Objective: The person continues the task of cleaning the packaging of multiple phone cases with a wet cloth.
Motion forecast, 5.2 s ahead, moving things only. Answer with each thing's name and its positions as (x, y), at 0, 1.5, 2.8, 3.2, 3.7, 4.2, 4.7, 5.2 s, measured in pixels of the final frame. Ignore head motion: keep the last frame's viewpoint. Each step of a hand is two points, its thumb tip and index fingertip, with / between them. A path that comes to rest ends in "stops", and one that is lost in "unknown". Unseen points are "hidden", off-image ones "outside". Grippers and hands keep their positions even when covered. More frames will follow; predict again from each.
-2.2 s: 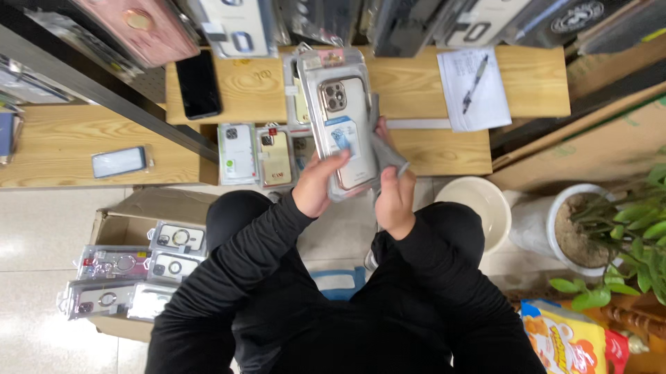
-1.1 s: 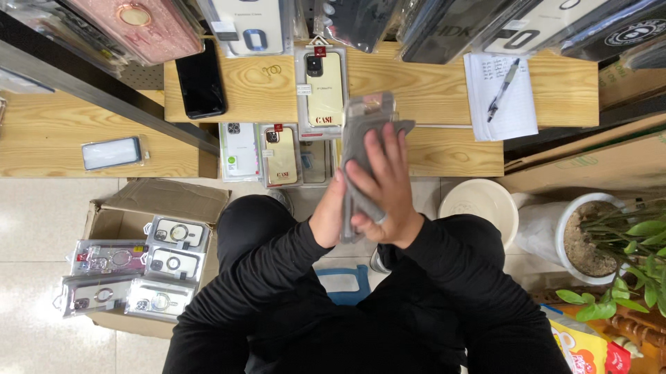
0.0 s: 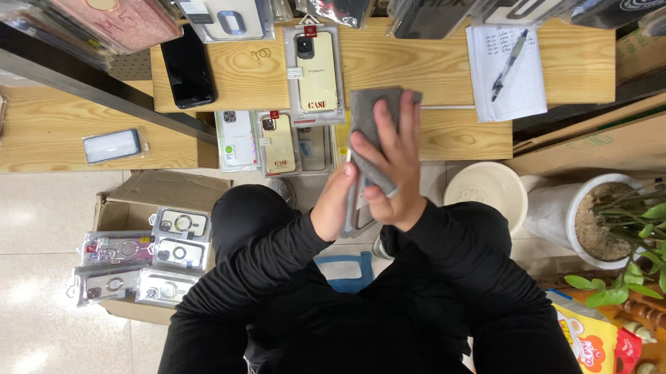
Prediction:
white and gold phone case in clear SULADA packaging: (362, 182) (298, 115) (307, 152) (330, 139) (344, 153) (316, 141) (303, 139) (296, 139)
gray cleaning cloth: (377, 130) (349, 201) (340, 213) (409, 152) (368, 167) (335, 203) (337, 191) (381, 175)
left hand: (353, 171)/(375, 157) (288, 121)/(283, 85) (299, 131)/(293, 95) (345, 148)/(319, 107) (350, 159)/(334, 125) (305, 124)/(323, 110) (264, 122)/(325, 132) (254, 125)/(312, 119)
right hand: (373, 199)/(354, 138) (388, 199)/(328, 180) (356, 253)/(320, 226) (467, 166)/(451, 144) (371, 204)/(357, 149) (336, 249)/(317, 209) (343, 247)/(324, 213) (403, 183)/(375, 169)

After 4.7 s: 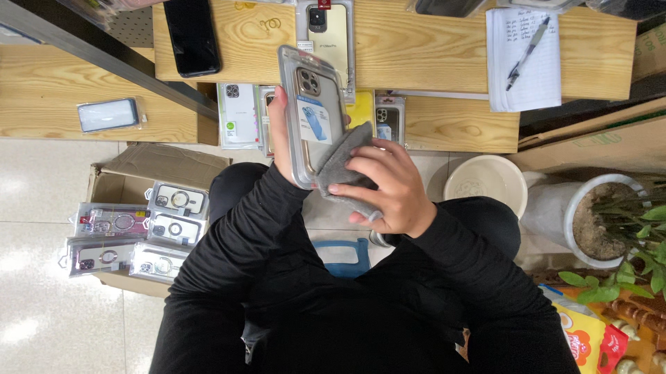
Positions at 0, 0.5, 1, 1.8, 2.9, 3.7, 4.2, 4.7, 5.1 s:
white and gold phone case in clear SULADA packaging: (312, 116) (306, 115) (325, 127) (304, 102) (352, 134) (318, 95) (327, 104) (375, 149) (402, 153)
gray cleaning cloth: (347, 171) (392, 158) (332, 177) (406, 151) (408, 153) (372, 192) (401, 174) (425, 165) (446, 182)
left hand: (273, 95)/(335, 111) (263, 97)/(323, 96) (290, 119)/(349, 118) (253, 98)/(322, 69) (306, 139)/(359, 126) (265, 91)/(313, 73) (300, 104)/(357, 94) (351, 165)/(386, 130) (390, 200)/(405, 135)
right hand: (351, 228)/(332, 193) (414, 167)/(385, 151) (349, 239)/(316, 204) (447, 150)/(442, 147) (420, 180)/(399, 127) (410, 230)/(381, 174) (418, 193)/(390, 146) (461, 166)/(428, 125) (497, 238)/(449, 171)

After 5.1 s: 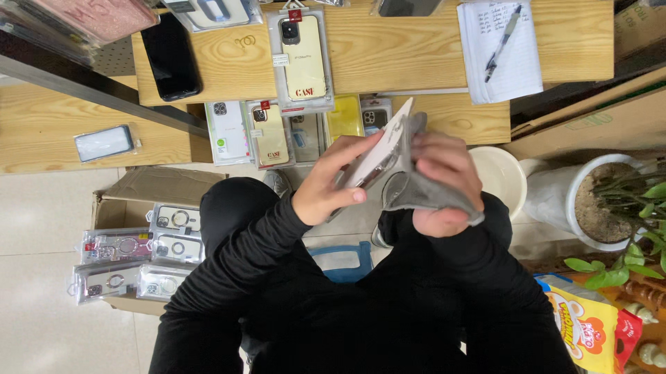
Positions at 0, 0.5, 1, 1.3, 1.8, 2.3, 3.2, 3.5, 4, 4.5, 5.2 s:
white and gold phone case in clear SULADA packaging: (377, 156) (383, 171) (372, 161) (372, 178) (374, 175) (361, 169) (344, 180) (348, 189) (339, 172) (363, 179) (354, 175)
gray cleaning cloth: (418, 182) (427, 189) (445, 147) (421, 179) (436, 168) (439, 152) (444, 158) (403, 150) (437, 152) (416, 165) (412, 166)
left hand: (367, 204)/(379, 138) (369, 223)/(388, 155) (362, 197)/(375, 143) (374, 209)/(387, 160) (371, 212)/(391, 163) (353, 182)/(379, 155) (306, 160)/(381, 181) (328, 171)/(384, 195) (310, 176)/(365, 174) (365, 219)/(371, 148) (364, 199)/(365, 144)
right hand: (472, 233)/(421, 170) (449, 219)/(406, 175) (502, 152)/(446, 140) (446, 191)/(398, 166) (466, 161)/(415, 153) (493, 138)/(429, 132) (507, 156)/(420, 139) (426, 198)/(372, 150) (499, 147)/(418, 131) (452, 186)/(395, 136) (447, 183)/(392, 138)

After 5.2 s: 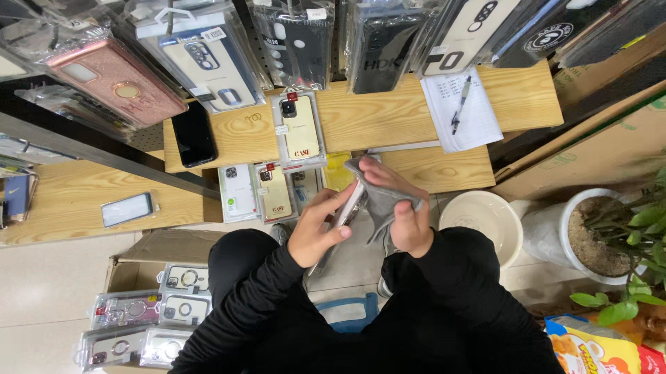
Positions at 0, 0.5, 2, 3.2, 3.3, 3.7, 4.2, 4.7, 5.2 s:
white and gold phone case in clear SULADA packaging: (343, 216) (348, 210) (325, 195) (282, 188) (292, 189) (294, 194) (284, 192) (283, 193) (257, 184)
gray cleaning cloth: (383, 199) (389, 187) (357, 218) (372, 196) (374, 208) (331, 217) (346, 203) (333, 210) (337, 213)
left hand: (353, 236)/(351, 190) (331, 219)/(358, 201) (295, 187)/(313, 196) (233, 182)/(282, 162) (243, 181)/(289, 164) (253, 180)/(302, 171) (239, 184)/(285, 168) (249, 180)/(291, 174) (236, 171)/(255, 168)
right hand: (410, 209)/(366, 180) (411, 164)/(378, 151) (379, 255)/(344, 216) (409, 199)/(391, 184) (385, 245)/(380, 213) (327, 267)/(316, 223) (359, 243)/(340, 207) (335, 254)/(322, 215) (347, 250)/(328, 219)

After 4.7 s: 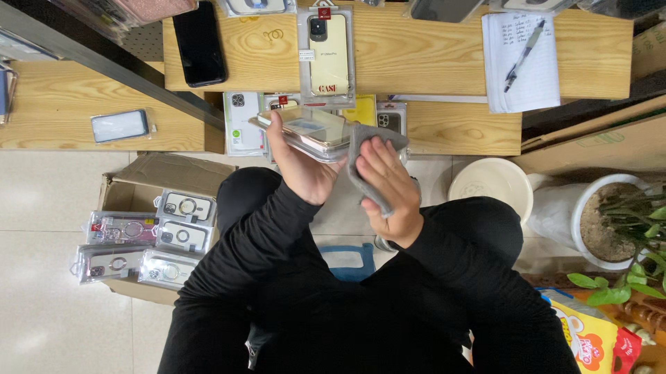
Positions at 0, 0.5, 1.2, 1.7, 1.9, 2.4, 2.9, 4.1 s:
white and gold phone case in clear SULADA packaging: (307, 132) (280, 118) (354, 113) (400, 151) (409, 170) (363, 114) (404, 121) (388, 202)
gray cleaning cloth: (369, 161) (374, 165) (376, 178) (429, 145) (475, 123) (355, 195) (397, 195) (416, 166)
left hand: (273, 111)/(317, 111) (260, 98)/(275, 97) (361, 149)/(339, 83) (387, 230)/(403, 135) (384, 238)/(410, 151) (352, 139)/(357, 98) (385, 214)/(390, 124) (415, 222)/(406, 144)
right hand: (365, 211)/(355, 165) (380, 209)/(361, 170) (370, 218)/(359, 176) (424, 181)/(417, 140) (484, 133)/(467, 101) (352, 232)/(343, 203) (398, 228)/(386, 188) (421, 173)/(409, 146)

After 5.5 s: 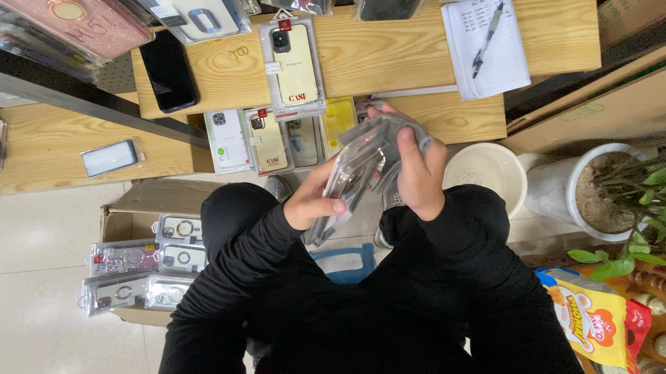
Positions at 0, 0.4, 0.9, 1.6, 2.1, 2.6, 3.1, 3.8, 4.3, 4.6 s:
white and gold phone case in clear SULADA packaging: (351, 179) (349, 175) (318, 149) (329, 160) (349, 178) (286, 147) (275, 121) (304, 145) (359, 194) (356, 187)
gray cleaning cloth: (398, 145) (366, 139) (331, 185) (387, 145) (341, 150) (310, 192) (350, 182) (316, 187) (357, 129) (398, 109)
left hand: (349, 213)/(373, 152) (342, 173)/(371, 156) (277, 139)/(333, 124) (315, 147)/(328, 111) (318, 155)/(352, 139) (240, 129)/(290, 106) (215, 117)/(253, 87) (268, 139)/(319, 119) (338, 170)/(360, 144) (323, 156)/(350, 133)
right hand: (403, 132)/(380, 119) (357, 211)/(341, 144) (312, 238)/(290, 205) (398, 164)/(398, 134) (333, 207)/(323, 153) (317, 250)/(288, 214) (368, 145)/(345, 137) (309, 243)/(284, 209) (349, 175)/(337, 132) (421, 111)/(402, 109)

